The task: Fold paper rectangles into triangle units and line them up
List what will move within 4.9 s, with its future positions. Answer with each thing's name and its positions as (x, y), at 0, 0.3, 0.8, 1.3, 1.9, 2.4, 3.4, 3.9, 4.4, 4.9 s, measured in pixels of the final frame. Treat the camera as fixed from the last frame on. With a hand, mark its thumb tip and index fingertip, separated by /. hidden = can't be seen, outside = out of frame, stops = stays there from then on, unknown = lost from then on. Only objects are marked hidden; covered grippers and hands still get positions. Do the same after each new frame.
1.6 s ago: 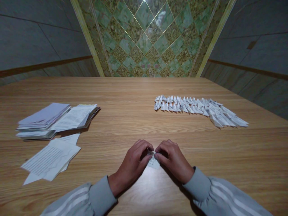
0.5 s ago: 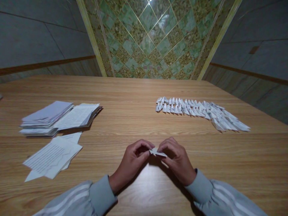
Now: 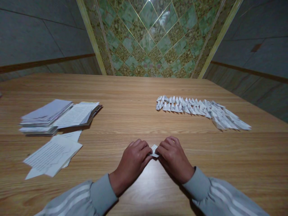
small folded printed paper: (154, 151) (154, 149) (154, 150) (154, 150) (155, 149) (155, 147) (155, 152) (156, 152) (154, 147) (153, 140)
left hand: (153, 155)/(150, 156) (152, 153)/(150, 156) (149, 151)/(148, 154) (149, 151)/(148, 150) (152, 154)/(151, 154) (154, 152)/(152, 152) (153, 152)/(153, 157) (153, 148)/(150, 153) (148, 142)/(146, 146) (150, 142)/(149, 138)
right hand: (157, 152)/(157, 156) (157, 153)/(157, 154) (158, 150)/(161, 153) (159, 150)/(162, 152) (158, 151)/(156, 151) (157, 149)/(157, 150) (154, 153)/(157, 155) (157, 149)/(156, 153) (161, 147)/(158, 154) (162, 145)/(155, 143)

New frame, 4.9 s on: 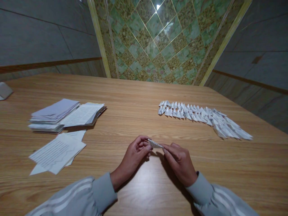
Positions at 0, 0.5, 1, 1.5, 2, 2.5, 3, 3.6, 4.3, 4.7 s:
small folded printed paper: (155, 144) (155, 149) (158, 155) (157, 154) (155, 154) (156, 153) (155, 154) (155, 160) (154, 154) (156, 157)
left hand: (153, 146)/(151, 142) (152, 146)/(150, 147) (158, 156)/(154, 152) (158, 156)/(155, 149) (153, 151)/(154, 152) (157, 155)/(156, 147) (158, 155)/(157, 158) (159, 157)/(156, 161) (157, 153)/(155, 157) (159, 155)/(156, 158)
right hand: (164, 149)/(157, 147) (165, 151)/(158, 149) (159, 154)/(153, 146) (161, 154)/(157, 146) (159, 154)/(155, 154) (158, 155)/(159, 147) (157, 155)/(158, 156) (159, 156)/(162, 163) (158, 154)/(159, 161) (160, 153)/(161, 160)

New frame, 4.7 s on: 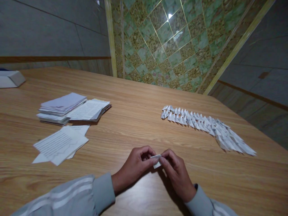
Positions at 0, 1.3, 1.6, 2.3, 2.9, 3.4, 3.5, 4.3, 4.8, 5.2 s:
small folded printed paper: (157, 161) (157, 159) (156, 165) (155, 165) (156, 166) (156, 165) (156, 162) (156, 154) (158, 153) (156, 155)
left hand: (159, 159)/(156, 162) (156, 157)/(155, 157) (158, 160)/(156, 166) (156, 160)/(154, 166) (157, 162)/(156, 167) (156, 157)/(155, 165) (154, 153)/(153, 160) (149, 147)/(147, 149) (149, 146)/(148, 149) (156, 157)/(150, 149)
right hand: (161, 157)/(161, 164) (162, 156)/(162, 164) (158, 160)/(159, 165) (157, 161)/(158, 164) (156, 160)/(156, 163) (158, 158)/(158, 164) (161, 155)/(161, 161) (163, 159)/(159, 158) (161, 157)/(163, 162) (158, 160)/(161, 161)

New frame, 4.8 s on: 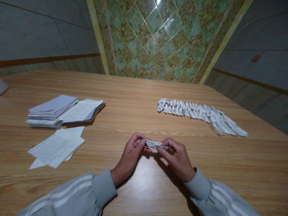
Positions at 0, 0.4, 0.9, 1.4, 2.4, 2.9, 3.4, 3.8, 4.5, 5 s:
small folded printed paper: (155, 145) (154, 147) (154, 147) (154, 146) (201, 123) (211, 126) (212, 126) stops
printed paper rectangle: (82, 111) (82, 111) (82, 111) (82, 111) (82, 111) (82, 111) (82, 111) (82, 111) (86, 107) (81, 109)
left hand: (146, 139)/(145, 142) (154, 149)/(147, 141) (152, 146)/(145, 138) (153, 145)/(150, 140) (148, 141)/(149, 137) (150, 145)/(152, 142) (149, 146)/(153, 145) (150, 145)/(154, 145) (94, 111)/(92, 106) (85, 115)/(80, 112)
right hand: (158, 148)/(161, 152) (156, 151)/(159, 152) (157, 149)/(160, 146) (158, 147)/(158, 147) (206, 126)/(205, 130) (215, 132)/(215, 135) (215, 131)/(216, 134) (215, 129)/(215, 132) (166, 139)/(170, 143) (165, 140)/(169, 144)

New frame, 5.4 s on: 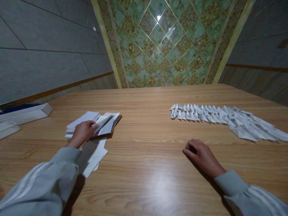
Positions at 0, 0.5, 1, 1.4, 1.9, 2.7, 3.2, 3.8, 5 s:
printed paper rectangle: (103, 123) (103, 125) (101, 126) (135, 131) (172, 159) (176, 154) (176, 155) stops
right hand: (184, 149)/(188, 153) (184, 149)/(188, 153) (184, 149)/(188, 153) (182, 149)/(181, 146) (182, 165)/(181, 168) (183, 157)/(188, 165) (183, 156)/(189, 162) (182, 155)/(187, 160) (182, 162)/(181, 143)

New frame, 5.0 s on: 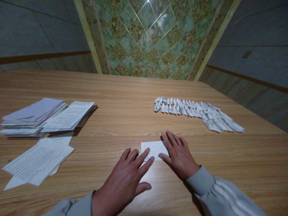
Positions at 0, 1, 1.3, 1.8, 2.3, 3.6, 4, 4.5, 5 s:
printed paper rectangle: (154, 151) (150, 148) (151, 149) (152, 161) (148, 155) (150, 152) (151, 153) (149, 153) (148, 153)
left hand: (149, 188)/(154, 160) (145, 160)/(146, 159) (150, 166)/(151, 162) (147, 167)/(148, 167) (143, 160)/(142, 158) (152, 177)/(155, 160) (149, 180)/(154, 162) (150, 183)/(153, 162) (143, 188)/(153, 161)
right hand: (161, 154)/(161, 136) (154, 156)/(156, 158) (153, 153)/(155, 156) (157, 161)/(154, 161) (154, 155)/(159, 158) (157, 151)/(158, 151) (159, 151)/(156, 147) (158, 156)/(154, 146) (156, 155)/(152, 145)

